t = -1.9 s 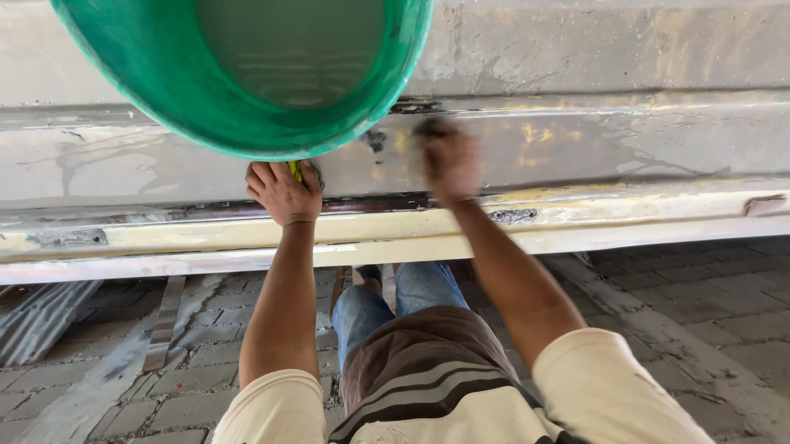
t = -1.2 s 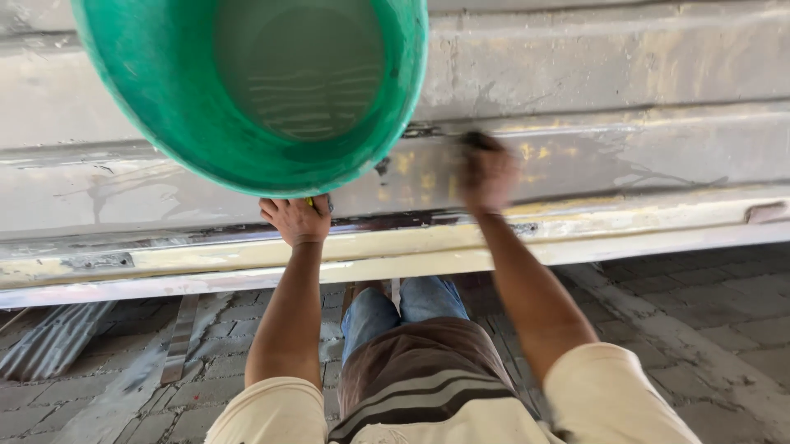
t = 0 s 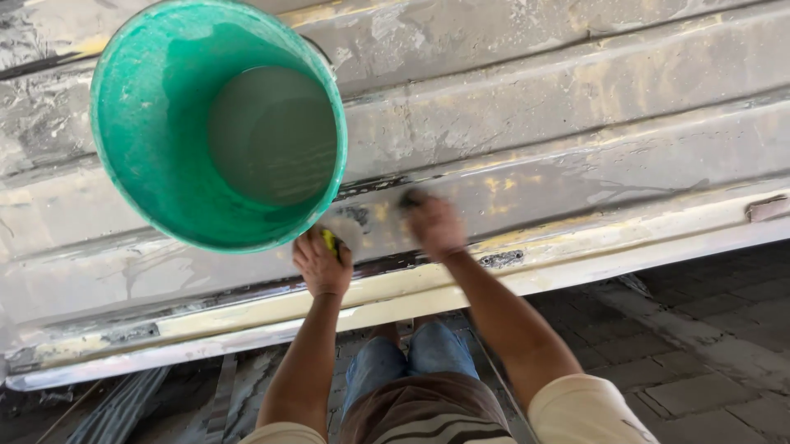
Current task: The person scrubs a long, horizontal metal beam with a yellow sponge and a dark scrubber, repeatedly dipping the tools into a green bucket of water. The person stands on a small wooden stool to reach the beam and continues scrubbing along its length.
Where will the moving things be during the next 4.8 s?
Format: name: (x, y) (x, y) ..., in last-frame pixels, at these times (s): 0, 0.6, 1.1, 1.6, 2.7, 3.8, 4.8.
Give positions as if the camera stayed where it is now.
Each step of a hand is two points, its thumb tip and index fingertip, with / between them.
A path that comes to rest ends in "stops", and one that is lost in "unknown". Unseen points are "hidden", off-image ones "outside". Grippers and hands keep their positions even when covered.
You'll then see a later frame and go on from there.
yellow and grey sponge cloth: (332, 243) (349, 250) (341, 248) (339, 244) (346, 240) (380, 225) (384, 222)
small dark sandpaper scrubber: (412, 200) (484, 184) (408, 211) (365, 225) (388, 207) (456, 194) (413, 204)
left hand: (344, 246)/(307, 227) (364, 256)/(331, 233) (359, 257)/(322, 231) (359, 261)/(325, 233) (366, 256)/(330, 228) (397, 245)/(369, 213) (398, 245)/(373, 211)
right hand: (413, 220)/(412, 210) (474, 202)/(484, 191) (411, 225)/(411, 208) (376, 239)/(376, 230) (385, 226)/(388, 219) (463, 213)/(467, 199) (407, 224)/(408, 211)

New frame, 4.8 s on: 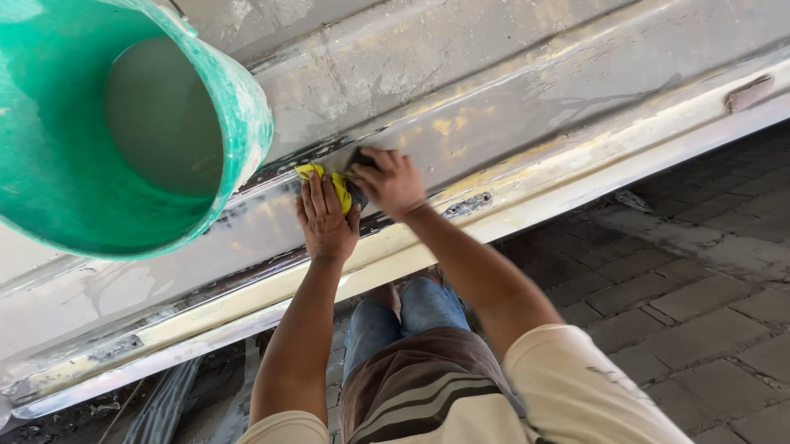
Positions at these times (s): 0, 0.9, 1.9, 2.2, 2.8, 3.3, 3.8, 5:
yellow and grey sponge cloth: (337, 186) (337, 190) (337, 189) (337, 190) (346, 209) (305, 260) (161, 209) hidden
small dark sandpaper scrubber: (362, 160) (461, 133) (493, 144) (441, 171) (377, 185) (330, 234) (189, 167) hidden
left hand: (358, 207)/(323, 177) (359, 206)/(323, 179) (360, 205)/(323, 178) (358, 207)/(324, 179) (363, 219)/(334, 200) (329, 262)/(304, 246) (187, 209)/(157, 196) (263, 200)/(262, 185)
right hand: (361, 183)/(358, 169) (455, 152)/(457, 144) (489, 151)/(493, 146) (440, 183)/(439, 180) (381, 191)/(381, 184) (335, 235)/(336, 236) (194, 181)/(195, 161) (285, 155)/(280, 148)

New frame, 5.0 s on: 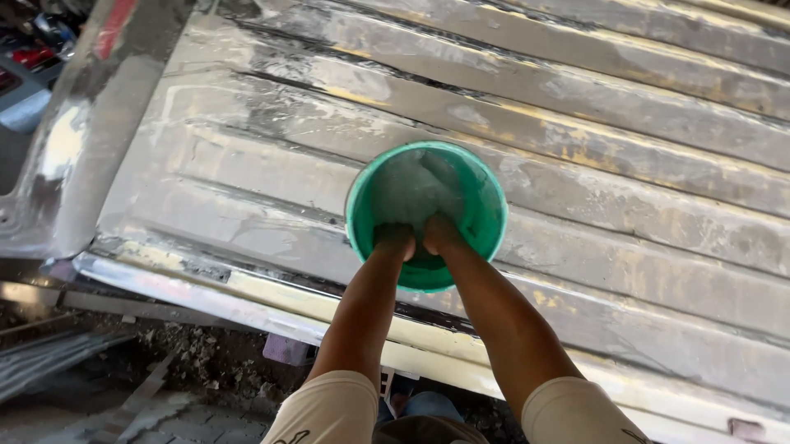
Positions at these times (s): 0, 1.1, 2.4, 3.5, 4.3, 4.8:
small dark sandpaper scrubber: hidden hidden (420, 178) (414, 177) (416, 172) (402, 167)
left hand: (405, 246)/(407, 237) (419, 237)/(411, 214) (406, 184)/(405, 183) (407, 183)/(403, 175) (404, 173)/(403, 171) (405, 177)/(401, 177)
right hand: (435, 233)/(434, 226) (431, 232)/(439, 221) (421, 184)/(427, 175) (429, 173)/(429, 169) (424, 174)/(428, 171) (426, 174)/(425, 175)

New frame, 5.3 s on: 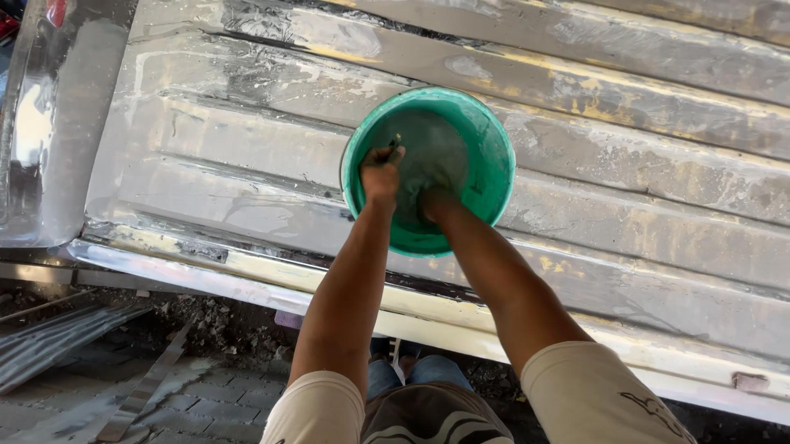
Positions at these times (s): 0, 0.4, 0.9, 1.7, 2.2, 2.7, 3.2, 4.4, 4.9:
yellow and grey sponge cloth: (417, 180) (429, 162) (445, 136) (554, 244) (491, 231) (595, 241) (598, 260) (583, 260) (538, 249)
small dark sandpaper scrubber: (393, 146) (389, 146) (401, 118) (519, 226) (469, 226) (468, 226) (512, 247) hidden (500, 236)
left hand: (402, 148)/(395, 150) (398, 147)/(391, 151) (400, 118)/(400, 126) (522, 236)/(514, 233) (470, 243)/(469, 236) (469, 239)/(465, 237) (508, 261)/(512, 257) (536, 287)/(541, 284) (496, 251)/(502, 245)
right hand: (426, 196)/(429, 175) (418, 200)/(413, 192) (453, 131)/(446, 120) (573, 233)/(567, 229) (475, 256)/(483, 236) (578, 246)/(607, 235) (594, 272)/(605, 256) (578, 268)/(595, 259) (536, 261)/(554, 249)

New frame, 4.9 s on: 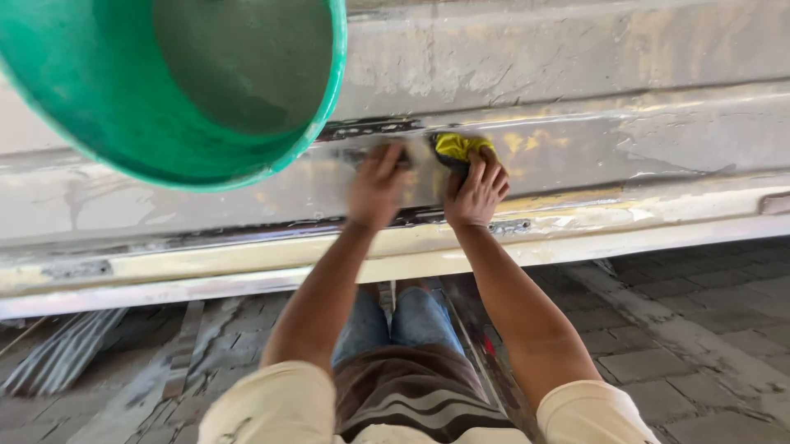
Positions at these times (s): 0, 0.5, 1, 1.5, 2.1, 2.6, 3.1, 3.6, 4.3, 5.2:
yellow and grey sponge cloth: (459, 150) (497, 146) (499, 152) (498, 153) (500, 155) (497, 153) (496, 154) (508, 151) stops
small dark sandpaper scrubber: (397, 157) (405, 141) (392, 154) (363, 161) (375, 158) (376, 159) (356, 162) (373, 151) (440, 150) (356, 193)
left hand: (399, 176)/(402, 168) (399, 169)/(403, 152) (385, 175)/(389, 165) (366, 180)/(366, 171) (378, 172)/(379, 164) (380, 179)/(381, 168) (360, 183)/(358, 173) (383, 178)/(392, 166) (442, 169)/(444, 165) (364, 208)/(368, 207)
right hand: (457, 170)/(475, 147) (484, 166)/(509, 140) (479, 174)/(510, 147) (481, 172)/(509, 147) (486, 174)/(507, 151) (485, 174)/(507, 148) (485, 175)/(508, 149) (491, 173)/(511, 144) stops

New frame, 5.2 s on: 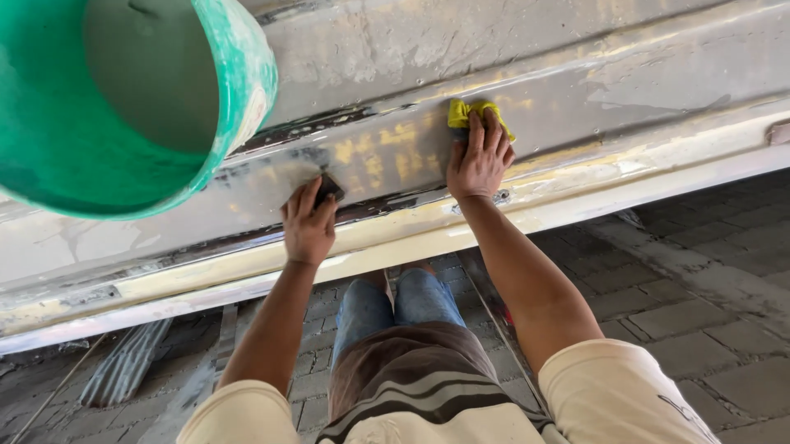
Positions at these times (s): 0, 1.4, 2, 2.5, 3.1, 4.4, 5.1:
yellow and grey sponge cloth: (475, 120) (477, 112) (471, 115) (473, 118) (478, 115) (472, 118) (531, 112)
small dark sandpaper scrubber: (327, 190) (463, 178) (410, 194) (419, 196) (375, 203) (413, 169) (377, 167)
left hand: (338, 204)/(341, 201) (446, 206)/(447, 196) (404, 210)/(406, 200) (409, 211)/(410, 205) (367, 218)/(371, 209) (411, 183)/(413, 179) (374, 182)/(381, 171)
right hand: (461, 142)/(478, 110) (477, 136)/(482, 103) (477, 139)/(482, 105) (478, 140)/(481, 107) (479, 142)/(483, 110) (477, 141)/(481, 109) (523, 124)/(546, 102)

